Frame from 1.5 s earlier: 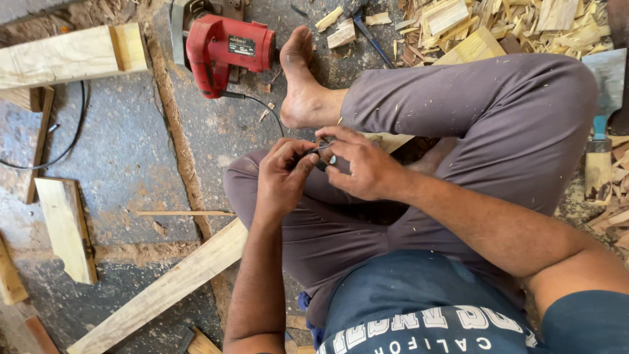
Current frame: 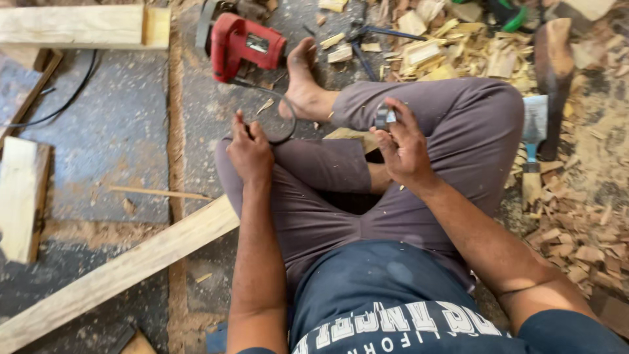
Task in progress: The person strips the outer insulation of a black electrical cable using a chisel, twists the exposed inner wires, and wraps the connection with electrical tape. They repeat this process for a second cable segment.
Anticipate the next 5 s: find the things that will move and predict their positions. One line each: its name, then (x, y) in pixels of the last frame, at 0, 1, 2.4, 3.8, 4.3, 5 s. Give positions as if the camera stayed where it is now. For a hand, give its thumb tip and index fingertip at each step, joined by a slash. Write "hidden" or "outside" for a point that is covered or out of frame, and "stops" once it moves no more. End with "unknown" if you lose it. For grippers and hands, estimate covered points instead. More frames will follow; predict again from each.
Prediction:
roll of electrical tape: (384, 117) (376, 92) hidden (407, 79) stops
black power cord of the red saw: (292, 116) (322, 74) (282, 90) (269, 84) (273, 79) (285, 81)
left hand: (253, 124)/(237, 113) (316, 35)/(317, 26) (279, 30)/(277, 26) (333, 70)/(333, 69) (334, 80)/(334, 77) (369, 72)/(370, 69)
right hand: (377, 135)/(376, 128) (379, 119)/(382, 105) (405, 96)/(415, 75) (404, 18)/(404, 21) outside outside

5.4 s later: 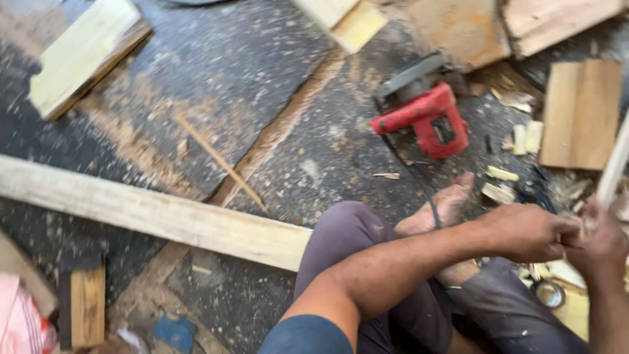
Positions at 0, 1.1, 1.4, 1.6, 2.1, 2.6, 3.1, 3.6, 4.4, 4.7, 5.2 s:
black power cord of the red saw: (429, 197) (431, 231) (432, 221) (431, 215) (423, 218) stops
black cable with orange plug: hidden hidden (213, 42) (286, 108) outside outside outside outside (238, 286) (260, 303) outside
thin white wooden strip: (614, 167) hidden hidden (625, 149) (625, 149) (625, 149) (625, 149) (625, 149) hidden hidden hidden
left hand: (557, 253)/(564, 245) (272, 67)/(263, 61) (274, 37)/(265, 28) (279, 129)/(273, 131) (356, 329)/(350, 318) (354, 183)/(333, 180) (346, 331)/(349, 325) (295, 261)/(281, 248) outside (155, 217)/(158, 230) outside/(427, 352)
right hand: (556, 216)/(576, 209) (447, 293)/(436, 295) (453, 274)/(437, 271) (443, 258)/(435, 248) (359, 313)/(367, 298) outside outside outside outside/(434, 347) (483, 346)/(482, 332) outside

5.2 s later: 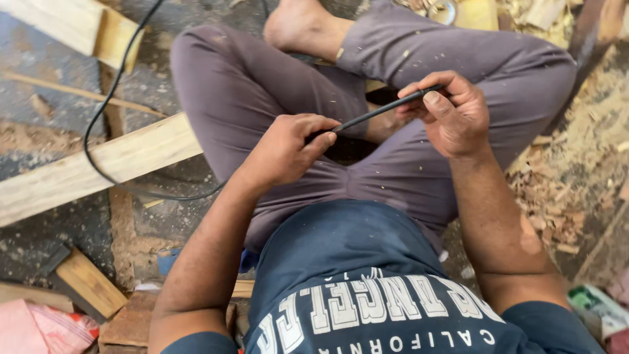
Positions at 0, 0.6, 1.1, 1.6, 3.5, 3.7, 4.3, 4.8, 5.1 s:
black cable with orange plug: (157, 194) (142, 188) (140, 188) (140, 188) (151, 212) (151, 157) (151, 41) (149, 113) (158, 132)
left hand: (332, 137)/(335, 123) (341, 155)/(351, 152) (340, 148)/(343, 150) (344, 158)/(343, 154) outside unknown
right hand: (432, 93)/(422, 83) (423, 94)/(410, 85) (421, 89)/(412, 80) (422, 91)/(413, 75) (339, 12)/(361, 24) (318, 94)/(349, 91) (330, 100)/(343, 93) (442, 7)/(437, 4) outside/(457, 4)

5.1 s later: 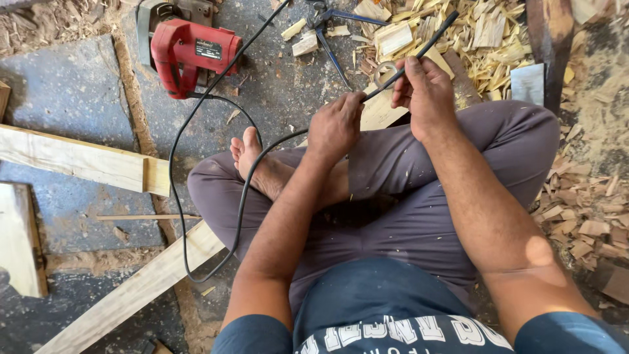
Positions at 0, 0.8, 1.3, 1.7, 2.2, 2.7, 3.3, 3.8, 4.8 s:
black power cord of the red saw: (239, 108) (239, 108) (255, 118) (281, 90) (289, 78) (296, 57) (277, 71) stops
black cable with orange plug: (185, 251) (179, 233) (163, 241) (160, 229) (167, 239) (158, 242) (157, 224) (152, 220) (151, 213)
left hand: (361, 106)/(360, 97) (311, 93)/(314, 81) (210, 79)/(205, 70) (223, 76)/(219, 69) (238, 77)/(237, 72) (236, 75)/(235, 69) (263, 84)/(260, 74) (264, 90)/(262, 79) (260, 89)/(253, 76)
right hand: (410, 58)/(396, 68) (383, 73)/(377, 69) (275, 137)/(261, 124) (294, 104)/(292, 98) (299, 77)/(313, 82) (316, 57)/(319, 51) (286, 66)/(283, 60) (300, 46)/(291, 52) (290, 69)/(291, 59)

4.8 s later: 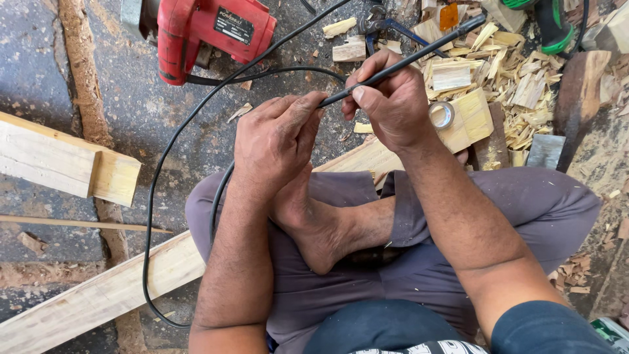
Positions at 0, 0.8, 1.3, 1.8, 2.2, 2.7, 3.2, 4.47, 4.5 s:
black cable with orange plug: (146, 265) (145, 268) (132, 277) (125, 269) (123, 269) (125, 274) stops
left hand: (324, 112)/(321, 95) (327, 115)/(326, 96) (346, 117)/(349, 96) (344, 121)/(351, 106) (344, 118)/(350, 101) (339, 110)/(349, 97) (340, 105)/(356, 105) (342, 114)/(347, 103) (342, 115)/(346, 103)
right hand: (358, 91)/(363, 79) (361, 89)/(360, 86) (384, 90)/(372, 89) (386, 96)/(375, 89) (385, 100)/(376, 93) (385, 84)/(369, 86) (380, 79)/(369, 89) (381, 89)/(365, 75) (381, 89)/(364, 75)

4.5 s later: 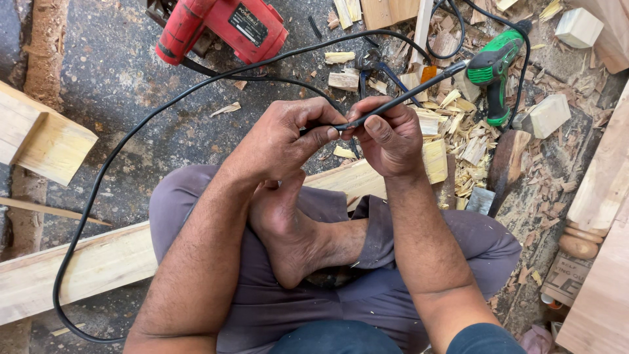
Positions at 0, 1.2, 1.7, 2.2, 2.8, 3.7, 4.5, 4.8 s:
black cable with orange plug: (64, 265) (98, 293) (257, 178) (279, 179) (283, 188) (299, 189) (297, 191) (302, 185)
wide chisel with wooden handle: (481, 201) (481, 201) (481, 201) (481, 201) (436, 240) (493, 189) (520, 195) (476, 177)
left hand: (339, 135)/(344, 126) (323, 126)/(326, 116) (373, 140)/(372, 133) (360, 156)/(361, 150) (374, 157)/(380, 152) (386, 164)/(386, 160) stops
right hand: (374, 120)/(362, 105) (424, 130)/(419, 121) (514, 141)/(515, 121) (476, 220)/(485, 218) (430, 270)/(434, 260) (569, 199)/(563, 192) outside/(595, 224) (547, 186)/(530, 174)

